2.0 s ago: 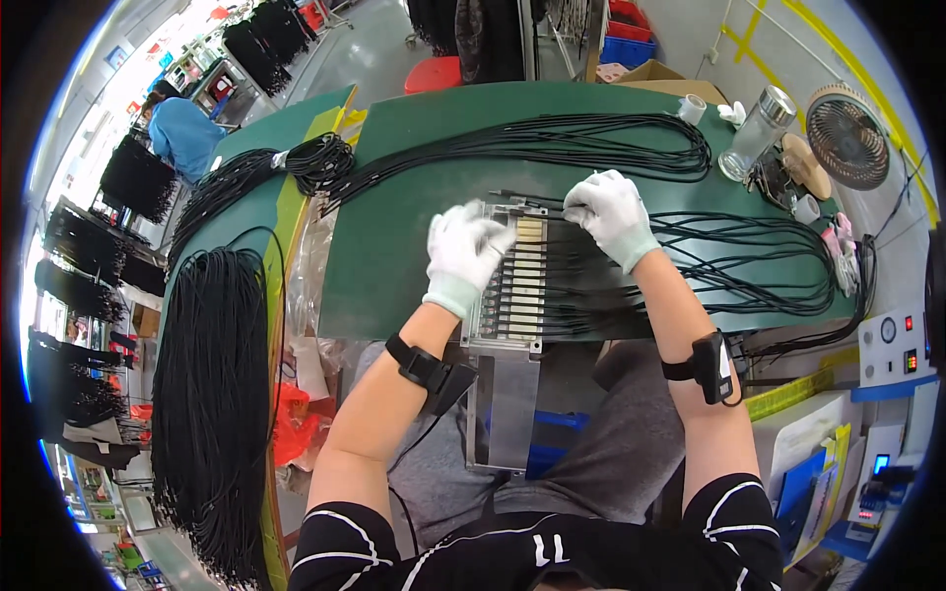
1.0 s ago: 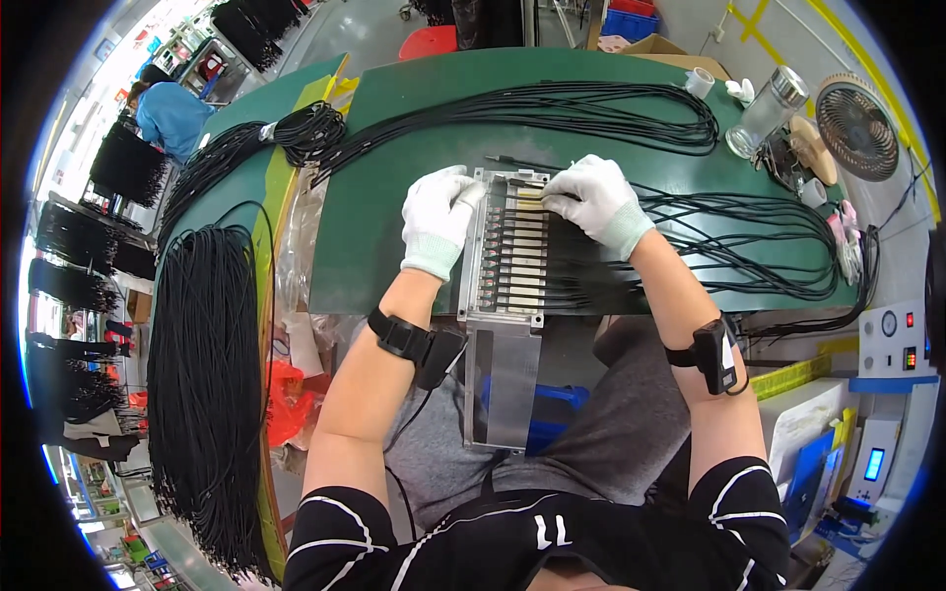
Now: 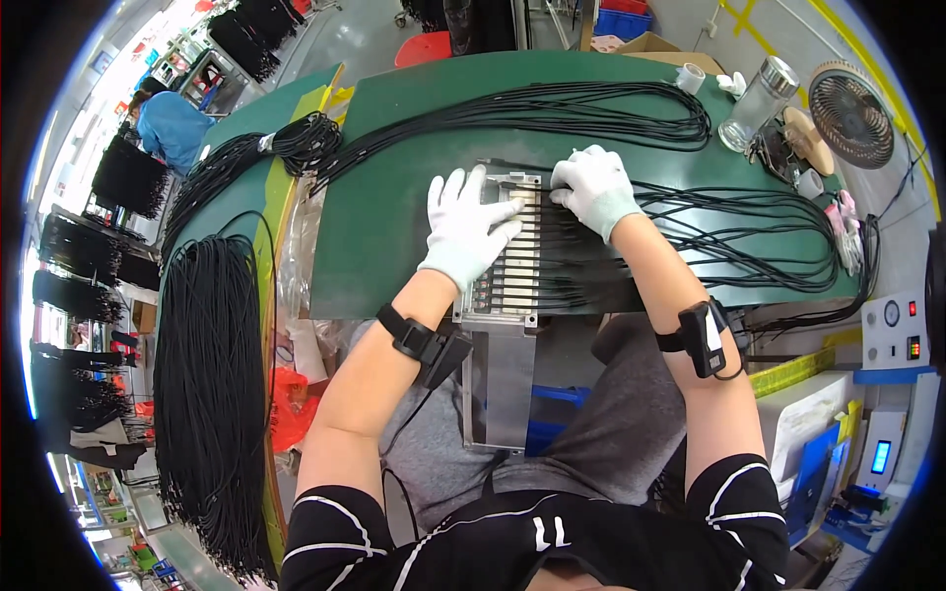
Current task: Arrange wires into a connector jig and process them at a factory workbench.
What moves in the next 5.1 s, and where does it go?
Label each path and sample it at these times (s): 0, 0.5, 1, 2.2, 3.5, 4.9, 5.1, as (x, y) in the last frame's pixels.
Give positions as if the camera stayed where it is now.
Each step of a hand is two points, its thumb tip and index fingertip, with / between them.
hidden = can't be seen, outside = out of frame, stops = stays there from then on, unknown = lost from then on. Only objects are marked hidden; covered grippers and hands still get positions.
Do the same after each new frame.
left hand: (517, 224)/(512, 203) (493, 192)/(485, 192) (467, 183)/(463, 186) (506, 205)/(503, 185) (475, 178)/(473, 184) (460, 180)/(462, 175) (457, 185)/(458, 177)
right hand: (555, 192)/(561, 182) (521, 202)/(527, 191) (550, 191)/(552, 183) (540, 191)/(537, 184) (517, 183)/(521, 173) (545, 187)/(535, 180) (542, 197)/(526, 186)

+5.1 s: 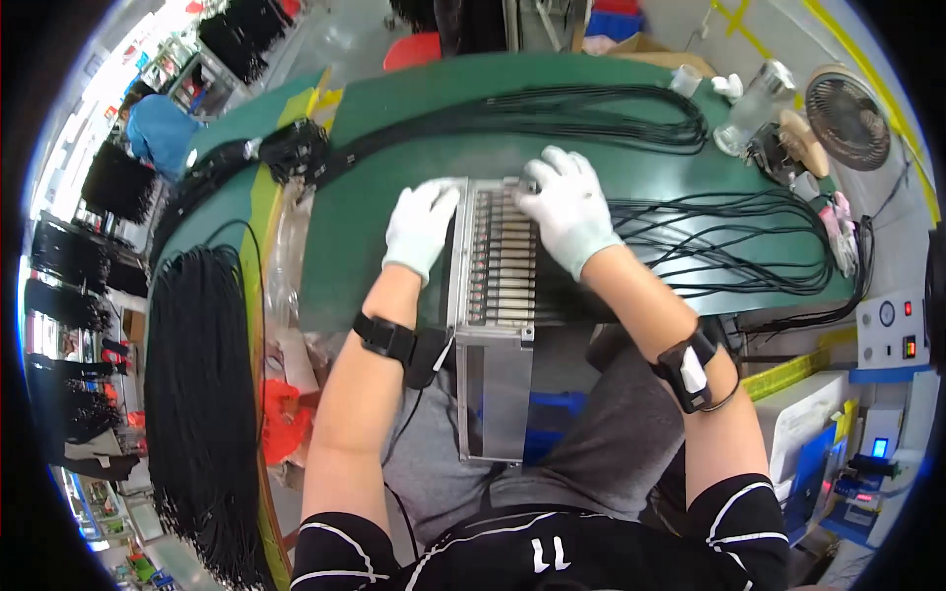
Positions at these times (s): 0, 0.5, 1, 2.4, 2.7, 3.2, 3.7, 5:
hinged metal connector jig: (494, 262) (494, 262) (504, 245) (499, 253) stops
left hand: (452, 193)/(453, 185) (392, 269)/(395, 257) (408, 296)/(410, 284) (611, 431)/(613, 424) (626, 445)/(628, 438) (631, 474)/(629, 469) (624, 490)/(620, 485) (569, 398)/(561, 388)
right hand: (538, 206)/(522, 194) (524, 393)/(485, 384) (535, 246)/(530, 213) (429, 470)/(391, 442) (416, 491)/(374, 466) (433, 512)/(389, 488) (426, 523)/(389, 499) (463, 450)/(442, 405)

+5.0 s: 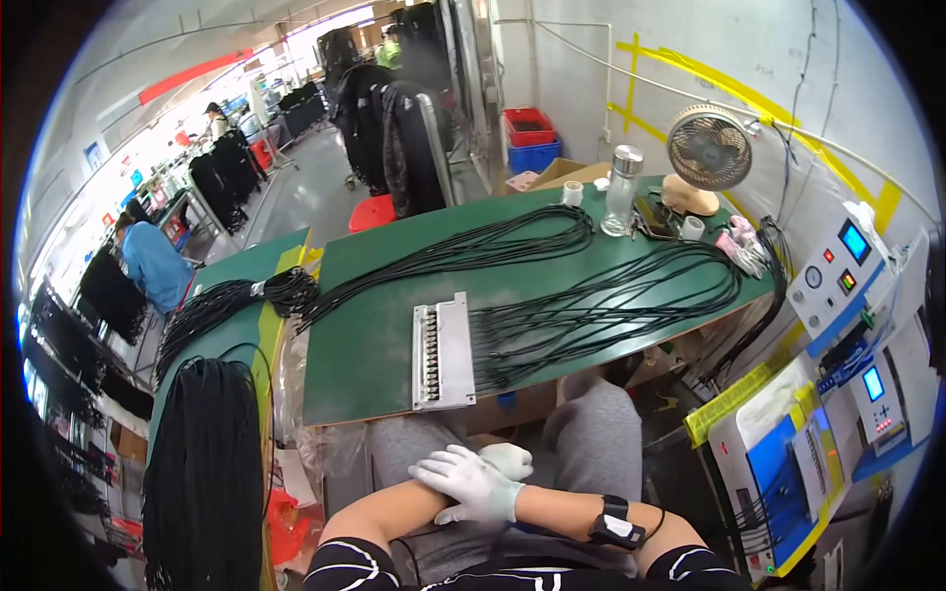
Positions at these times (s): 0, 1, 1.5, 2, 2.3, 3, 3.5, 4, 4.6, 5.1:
right hand: (438, 511)/(413, 469) (466, 514)/(442, 480) (418, 539)/(385, 494) (471, 500)/(451, 459) (602, 410)/(616, 377) (623, 400)/(645, 374) (749, 396)/(777, 397) (719, 401)/(743, 382) (772, 377)/(796, 387) (727, 366)/(736, 352)

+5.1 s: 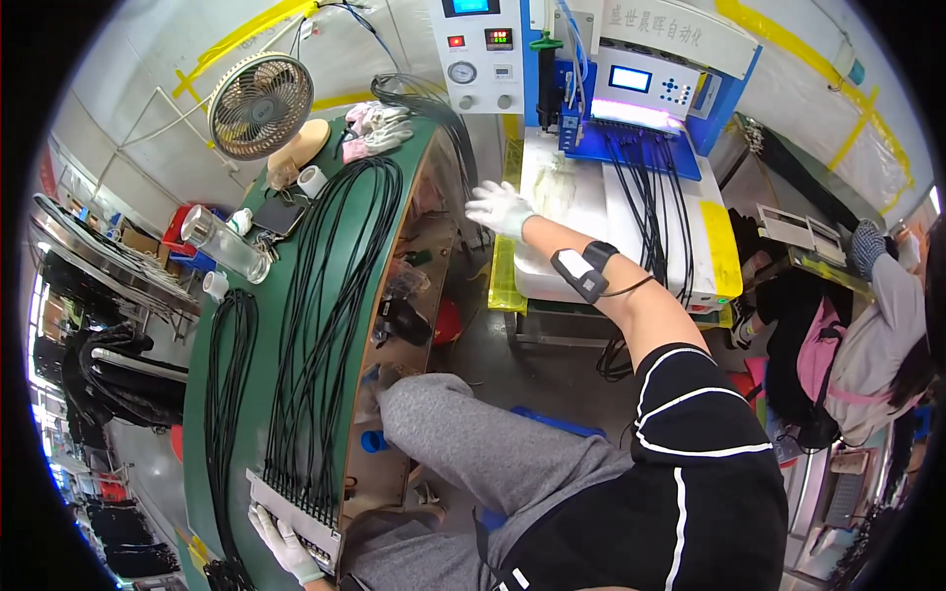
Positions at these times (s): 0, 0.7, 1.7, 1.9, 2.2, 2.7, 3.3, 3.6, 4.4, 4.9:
hinged metal connector jig: (296, 520) (296, 520) (296, 520) (296, 520) (296, 520) (296, 520) (293, 517) (289, 505) (872, 74) (668, 207)
hinged metal connector jig: (636, 118) (636, 118) (636, 118) (636, 118) (656, 221) (531, 366) (344, 520) (342, 512) (286, 460) (282, 472)
bunch of looped black cables: (325, 313) (325, 313) (325, 313) (325, 313) (325, 313) (325, 313) (325, 313) (336, 282) (689, 278) (667, 281)
bunch of looped black cables: (653, 222) (653, 222) (653, 222) (653, 222) (648, 295) (636, 402) (430, 486) (415, 492) (420, 438) (414, 444)
left hand: (279, 521)/(257, 507) (279, 519)/(260, 505) (265, 517)/(247, 505) (282, 537)/(257, 514) (403, 498)/(384, 468) (468, 466)/(437, 425) (366, 549)/(350, 526) (354, 546)/(334, 522) (285, 510)/(280, 489) (271, 519)/(267, 498)
right hand: (478, 223)/(474, 200) (491, 217)/(492, 207) (696, 162)/(705, 166) (675, 169)/(687, 173) (678, 182)/(697, 174) (582, 304)/(595, 278) (268, 501)/(255, 480) (255, 506)/(253, 478) (810, 30)/(754, 27) (694, 179)/(700, 190)

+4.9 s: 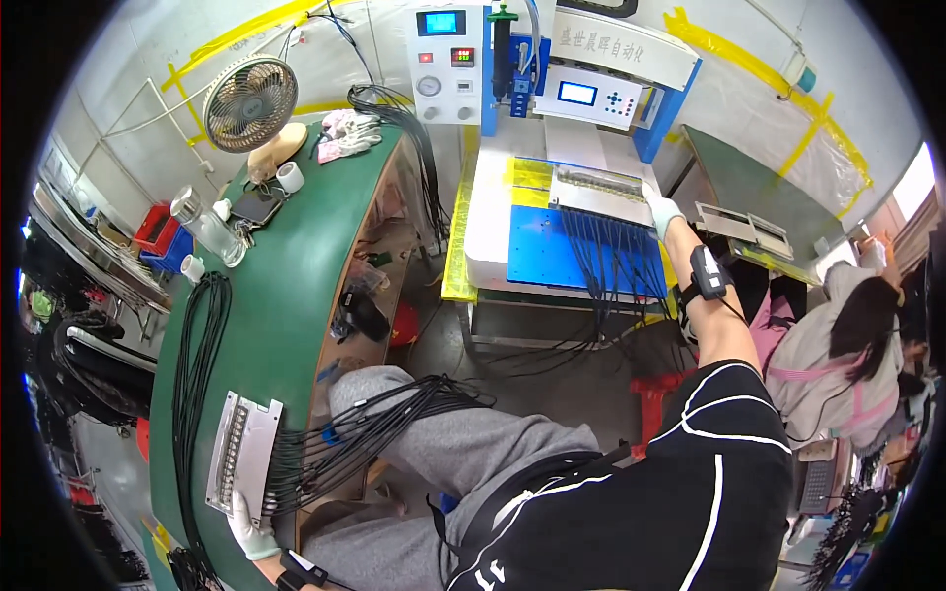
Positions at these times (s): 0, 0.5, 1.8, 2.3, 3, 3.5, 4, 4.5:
hinged metal connector jig: (603, 195) (593, 204) (555, 175) stops
bunch of looped black cables: (613, 273) (611, 292) (591, 282) stops
bunch of looped black cables: (372, 426) (385, 428) (386, 422) (381, 420) (342, 447) (325, 469) (337, 441) (326, 446)
left hand: (233, 494)/(230, 475) (237, 502)/(233, 483) (228, 487)/(236, 472) (253, 498)/(241, 484) (286, 498)/(257, 496) outside/(236, 585) (301, 507)/(245, 496) (301, 508)/(246, 497)
right hand: (638, 180)/(646, 191) (629, 188)/(639, 192) (670, 291)/(678, 257) (586, 201)/(584, 187) (260, 399)/(283, 389) (305, 413)/(302, 421) (343, 468)/(328, 466) (309, 469)/(318, 480)

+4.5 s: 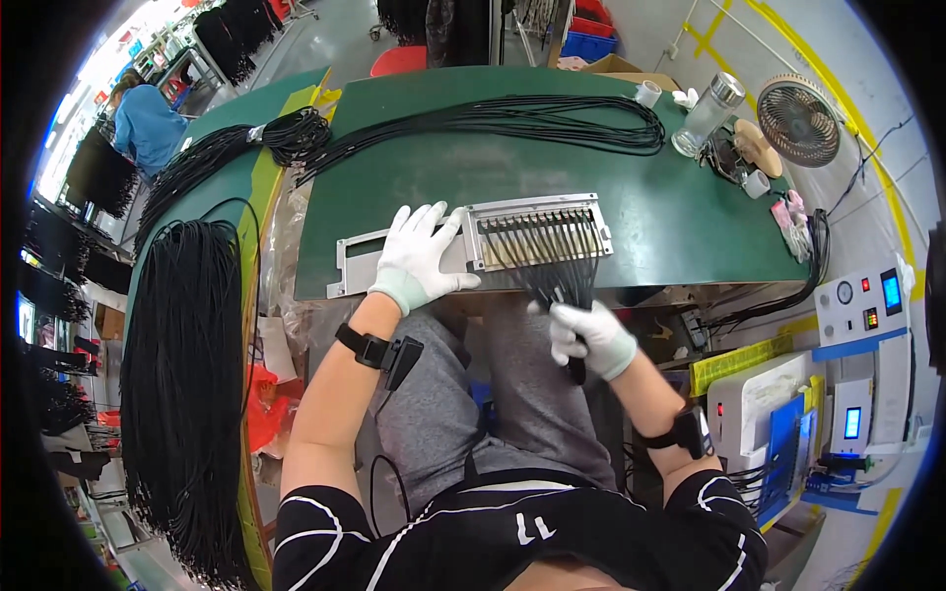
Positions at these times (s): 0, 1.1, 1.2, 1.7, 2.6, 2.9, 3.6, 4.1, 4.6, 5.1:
hinged metal connector jig: (537, 233) (568, 252) (568, 252) (568, 252) (524, 245) (506, 212) (509, 211) (513, 209) stops
bunch of looped black cables: (565, 303) (526, 326) (518, 323) (506, 261) (468, 123) stops
left hand: (473, 281)/(459, 210) (527, 339)/(538, 265) (534, 334)/(547, 273) (265, 151)/(282, 180) (371, 263)/(360, 254) (322, 302)/(312, 295) (166, 245)/(156, 266) (135, 267)/(143, 258) (135, 266)/(143, 258) (147, 260)/(143, 262)
right hand: (557, 302)/(536, 307) (585, 380)/(569, 388) (561, 378)/(553, 385) (634, 318)/(630, 301) (538, 279)/(516, 223) (524, 238)/(517, 193) (524, 224)/(523, 193) (531, 216)/(526, 193) (537, 214)/(527, 193) (539, 214)/(529, 194)

